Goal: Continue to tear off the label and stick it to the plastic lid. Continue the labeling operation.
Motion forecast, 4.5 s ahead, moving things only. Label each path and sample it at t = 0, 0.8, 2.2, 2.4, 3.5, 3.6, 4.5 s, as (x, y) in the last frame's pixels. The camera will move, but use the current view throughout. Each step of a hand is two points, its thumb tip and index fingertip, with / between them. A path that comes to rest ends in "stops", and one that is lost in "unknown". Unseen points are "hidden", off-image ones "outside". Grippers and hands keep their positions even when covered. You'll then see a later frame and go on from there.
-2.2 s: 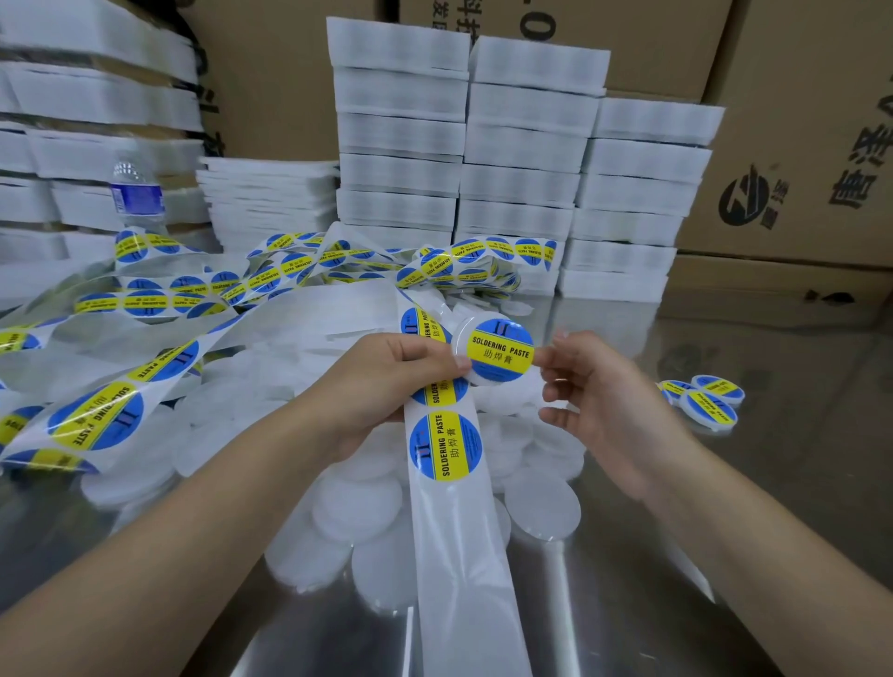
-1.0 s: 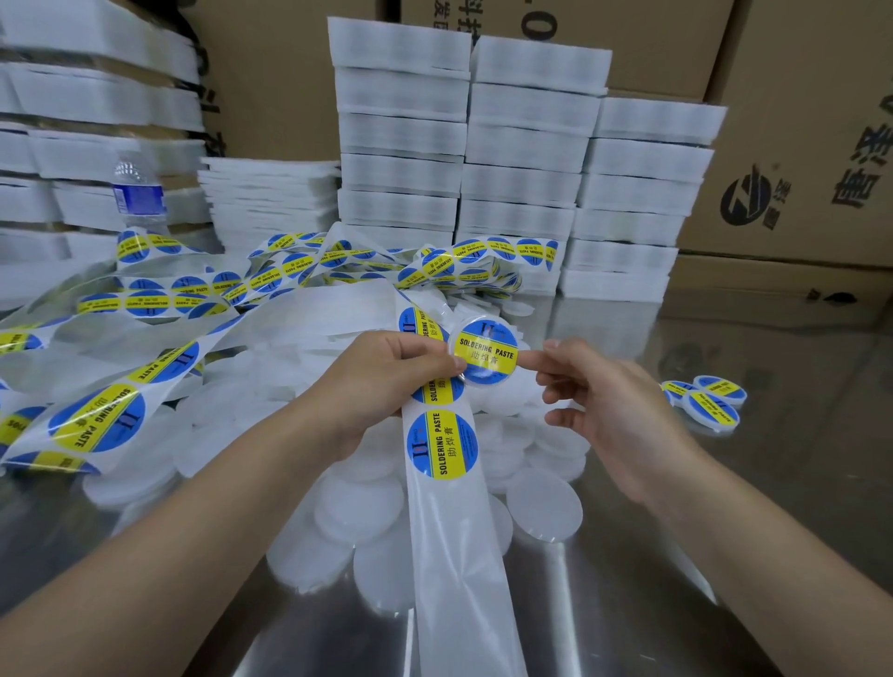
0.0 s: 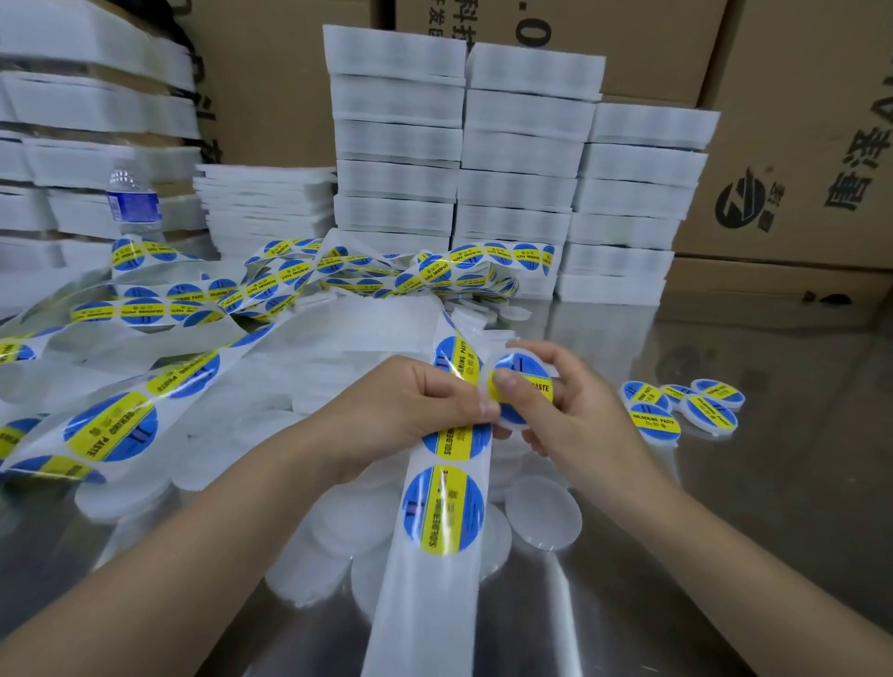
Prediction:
long backing strip of round labels: (449, 475) (450, 483) (471, 445) stops
round white plastic lid: (520, 387) (524, 401) (624, 401) (624, 406) (637, 407) stops
round blue and yellow label: (520, 385) (521, 402) (624, 397) (624, 403) (637, 403) stops
round blue and yellow label: (444, 510) (443, 515) (477, 474) (477, 470) (476, 466) (476, 470) (476, 461)
round blue and yellow label: (458, 437) (461, 446) (462, 402) (462, 399) (457, 393) (459, 395) (463, 398)
round blue and yellow label: (458, 362) (464, 373) (448, 349) (448, 345) (434, 348) (434, 349) hidden
left hand: (504, 408)/(518, 420) (512, 421)/(513, 441) (491, 424)/(507, 384) (494, 427)/(507, 382) (473, 406)/(502, 377) (471, 407)/(502, 378) (468, 395)/(494, 332)
right hand: (504, 378)/(497, 356) (522, 357)/(514, 393) (609, 397)/(648, 403) (606, 403)/(656, 406) (481, 426)/(472, 414) (481, 432)/(470, 419) (489, 440)/(475, 433)

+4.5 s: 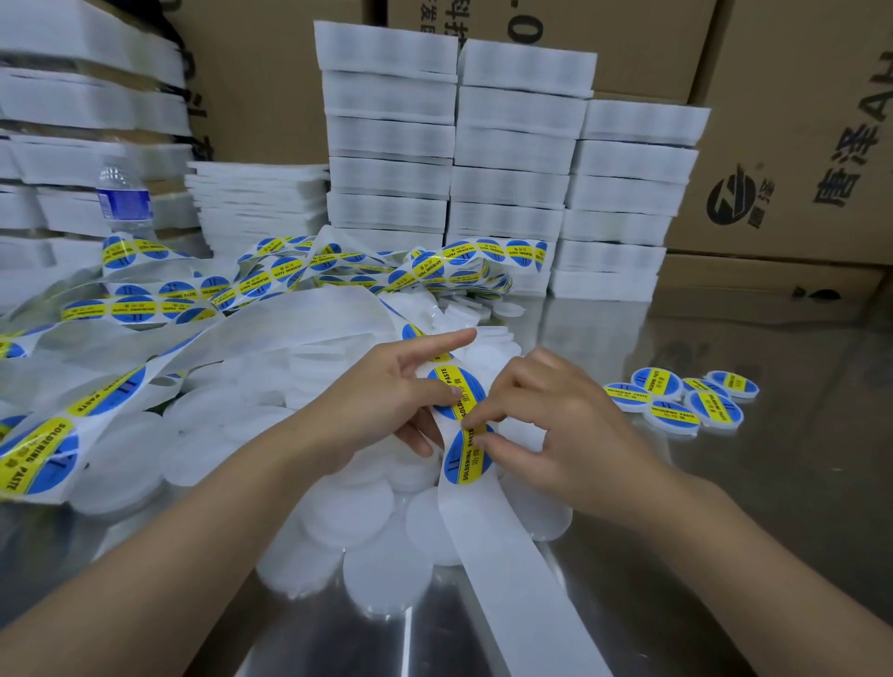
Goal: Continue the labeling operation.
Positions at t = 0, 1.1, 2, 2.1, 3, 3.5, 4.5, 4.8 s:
long backing strip of round labels: (465, 440) (467, 435) (456, 437) (453, 437) (384, 418) (384, 424) (439, 441) (442, 455)
round white plastic lid: (539, 508) (539, 508) (539, 508) (539, 508) (539, 508) (533, 503) (510, 397) (505, 402)
round blue and yellow label: (467, 454) (471, 448) (459, 462) (456, 466) (463, 380) (490, 350) (556, 267) (523, 283)
round blue and yellow label: (455, 392) (457, 385) (457, 388) (453, 395) (378, 397) (384, 422) (439, 442) (444, 463)
round blue and yellow label: hidden (425, 337) (434, 335) (427, 342) (365, 337) (397, 358) (432, 372) (436, 389)
left hand: (460, 389)/(485, 326) (458, 405)/(494, 362) (460, 336)/(451, 280) (468, 348)/(443, 283) (365, 350)/(344, 241) (395, 362)/(410, 261) (459, 388)/(481, 350) (485, 402)/(493, 393)
right hand: (481, 433)/(467, 426) (482, 424)/(468, 409) (471, 429)/(469, 428) (470, 431)/(467, 431) (485, 395)/(496, 394) (509, 534)/(477, 369) (491, 412)/(539, 269) (485, 387)/(515, 292)

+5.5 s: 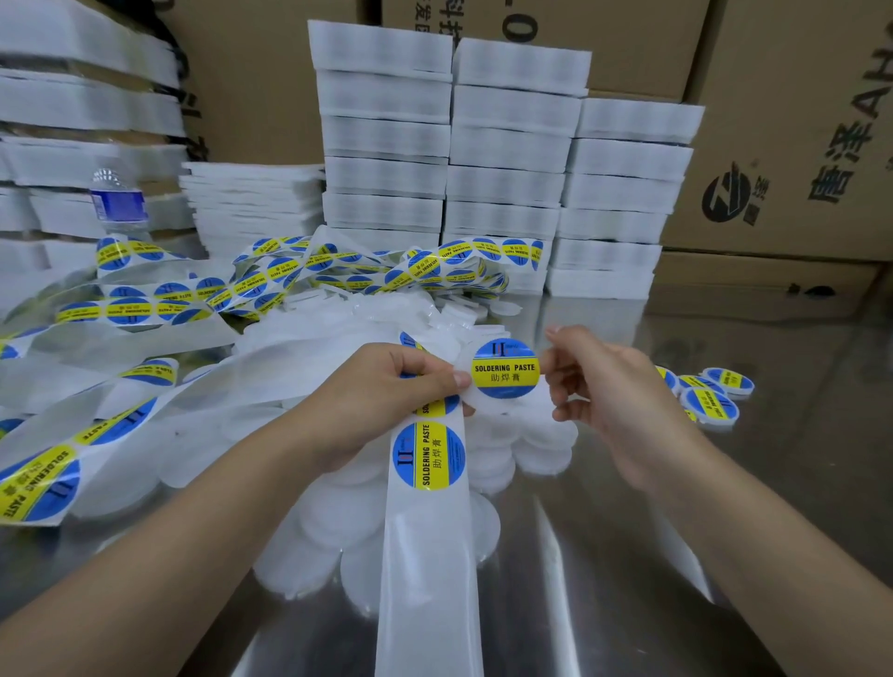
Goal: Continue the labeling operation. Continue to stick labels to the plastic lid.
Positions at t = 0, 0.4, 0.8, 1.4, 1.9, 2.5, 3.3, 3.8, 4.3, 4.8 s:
long backing strip of round labels: (430, 449) (429, 451) (430, 453) (434, 451) (437, 456) (436, 472) (433, 467) (432, 455) (439, 448) (447, 449)
round white plastic lid: (493, 370) (490, 371) (490, 373) (491, 370) (501, 373) (510, 387) (507, 389) (496, 368) (563, 357) (628, 388)
round blue and yellow label: (505, 368) (496, 374) (493, 376) (493, 371) (502, 376) (511, 387) (507, 389) (496, 368) (563, 355) (628, 385)
round blue and yellow label: (428, 455) (429, 456) (430, 460) (434, 456) (437, 465) (434, 482) (432, 475) (432, 462) (439, 455) (448, 455)
round blue and yellow label: (433, 401) (432, 403) (434, 406) (436, 403) (442, 406) (447, 419) (443, 415) (437, 406) (437, 400) (440, 393)
left hand: (468, 375)/(478, 394) (469, 375)/(479, 394) (471, 378)/(481, 394) (467, 379)/(481, 391) (482, 384)/(491, 394) (496, 403)/(492, 416) (487, 395)/(485, 410) (476, 377)/(482, 391) (467, 371)/(479, 389) (458, 391)/(485, 378)
right hand: (543, 328)/(535, 374) (540, 328)/(523, 375) (536, 338)/(515, 377) (560, 324)/(525, 352) (523, 325)/(519, 380) (487, 375)/(534, 403) (521, 338)/(546, 395) (473, 407)/(506, 329) (540, 371)/(581, 333) (615, 398)/(652, 373)

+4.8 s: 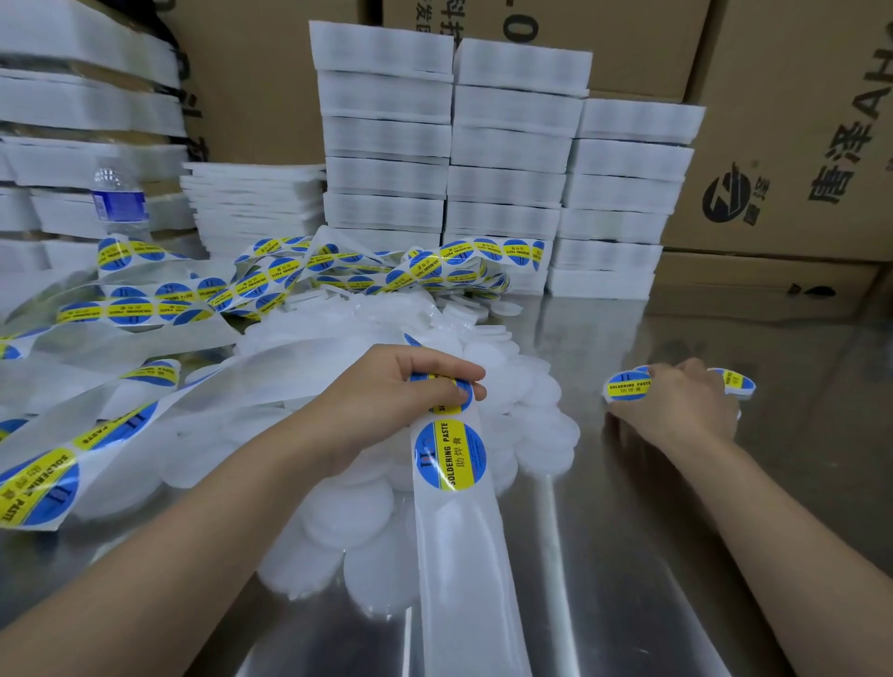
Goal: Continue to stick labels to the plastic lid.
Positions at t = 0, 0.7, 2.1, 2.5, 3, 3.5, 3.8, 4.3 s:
long backing strip of round labels: (449, 449) (445, 450) (441, 444) (426, 425) (410, 417) (419, 439) (423, 451) (429, 454)
round white plastic lid: (550, 430) (550, 430) (550, 430) (550, 430) (550, 430) (544, 426) (549, 422) (500, 401)
round blue and yellow label: (451, 455) (447, 459) (442, 466) (428, 464) (486, 343) (574, 354) (578, 339) (530, 296)
round blue and yellow label: (442, 394) (442, 401) (452, 401) (420, 384) (404, 396) (418, 449) (422, 462) (429, 462)
left hand: (460, 391)/(487, 378) (455, 387)/(497, 385) (470, 372)/(478, 315) (403, 323)/(348, 248) (376, 338)/(392, 254) (417, 374)/(435, 268) (420, 392)/(482, 360) (462, 400)/(484, 368)
right hand: (616, 398)/(654, 374) (461, 424)/(453, 401) (462, 435)/(456, 432) (440, 459)/(455, 451) (532, 318)/(503, 368) (520, 422)/(557, 364) (524, 414)/(558, 350) (477, 399)/(513, 312)

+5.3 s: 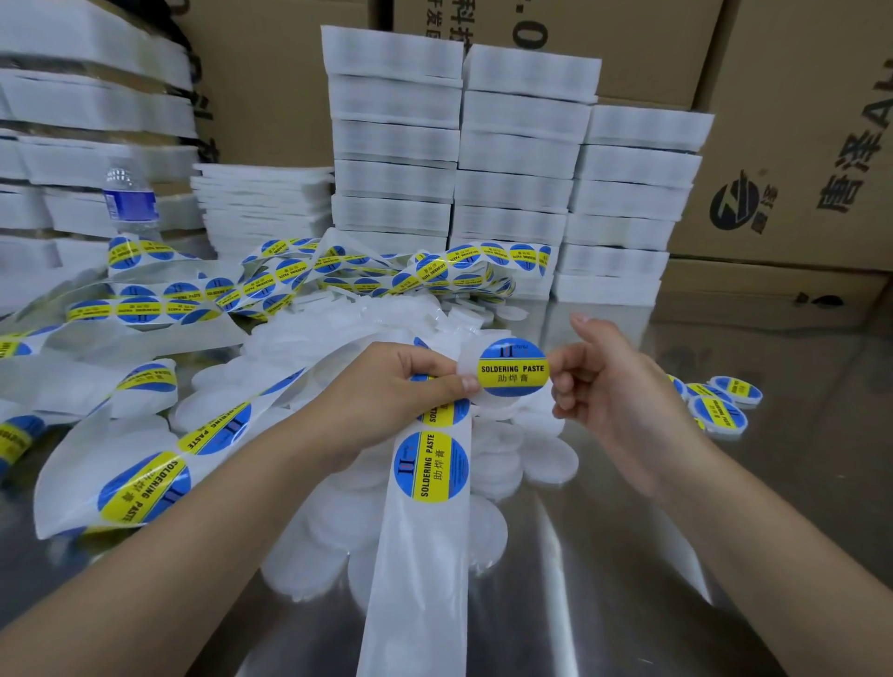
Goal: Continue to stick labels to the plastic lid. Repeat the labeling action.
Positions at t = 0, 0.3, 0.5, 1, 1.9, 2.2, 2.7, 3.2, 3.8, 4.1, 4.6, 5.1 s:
long backing strip of round labels: (431, 459) (432, 459) (430, 459) (428, 461) (421, 465) (426, 486) (429, 485) (430, 481) (430, 478) (434, 475) (431, 470) (453, 450)
round white plastic lid: (493, 370) (493, 370) (493, 370) (495, 369) (496, 370) (513, 390) (515, 395) (514, 393) (507, 391) (506, 389) (613, 393) (620, 398)
round blue and yellow label: (512, 367) (520, 364) (517, 368) (499, 375) (498, 373) (515, 390) (515, 396) (514, 393) (507, 391) (506, 390) (613, 389) (620, 394)
round blue and yellow label: (431, 466) (430, 468) (430, 469) (427, 470) (416, 476) (418, 503) (422, 502) (424, 496) (426, 492) (431, 487) (427, 484) (454, 456)
left hand: (483, 377)/(486, 392) (490, 379)/(487, 398) (492, 380)/(489, 394) (487, 382)/(489, 393) (487, 385)/(495, 397) (506, 417)/(514, 422) (506, 407)/(509, 430) (499, 390)/(507, 419) (483, 373)/(504, 410) (485, 371)/(504, 405) (479, 379)/(493, 409) (471, 384)/(496, 377)
right hand: (566, 314)/(541, 372) (571, 316)/(546, 369) (571, 318)/(539, 369) (560, 323)/(520, 370) (509, 352)/(503, 367) (484, 384)/(503, 385) (523, 357)/(519, 387) (499, 391)/(542, 405) (530, 357)/(541, 401) (474, 427)/(493, 357) (590, 393)/(630, 386) (534, 364)/(530, 348)

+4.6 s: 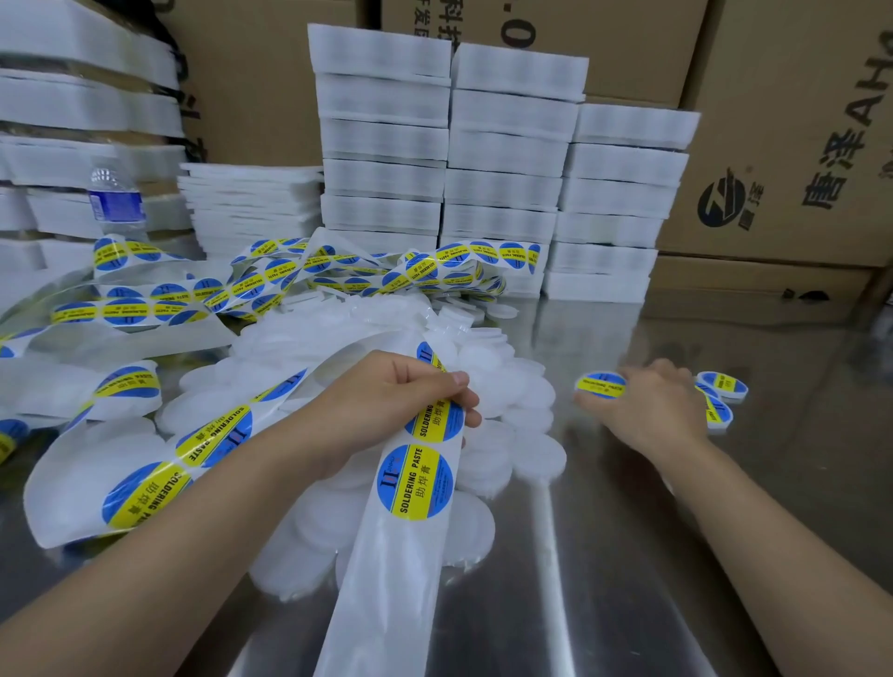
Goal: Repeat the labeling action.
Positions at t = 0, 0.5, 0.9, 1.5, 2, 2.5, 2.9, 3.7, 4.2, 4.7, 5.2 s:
long backing strip of round labels: (419, 468) (440, 448) (443, 445) (441, 454) (441, 461) (439, 445) (372, 402) (416, 418) (439, 436) (438, 447) (430, 439)
round white plastic lid: hidden hidden hidden hidden hidden hidden hidden (533, 407) (501, 387) (485, 371) (491, 370)
round blue and yellow label: (414, 482) (442, 453) (447, 448) (445, 464) (447, 481) (439, 479) (475, 372) (571, 326) (530, 299) (520, 257) (509, 259)
left hand: (466, 376)/(480, 406) (458, 382)/(483, 375) (442, 384)/(474, 353) (456, 380)/(485, 332) (457, 378)/(486, 329) (423, 375)/(452, 310) (389, 307)/(378, 302) (440, 361)/(453, 345) (480, 396)/(481, 366) (481, 395)/(480, 408) (469, 380)/(477, 395)
right hand: (578, 389)/(618, 383) (520, 361)/(517, 345) (457, 425)/(449, 402) (456, 438)/(442, 421) (456, 455)/(458, 449) (457, 458)/(464, 457) (492, 393)/(506, 390) (526, 408)/(548, 334) (493, 386)/(507, 324) (484, 412)/(505, 294) (496, 415)/(499, 302)

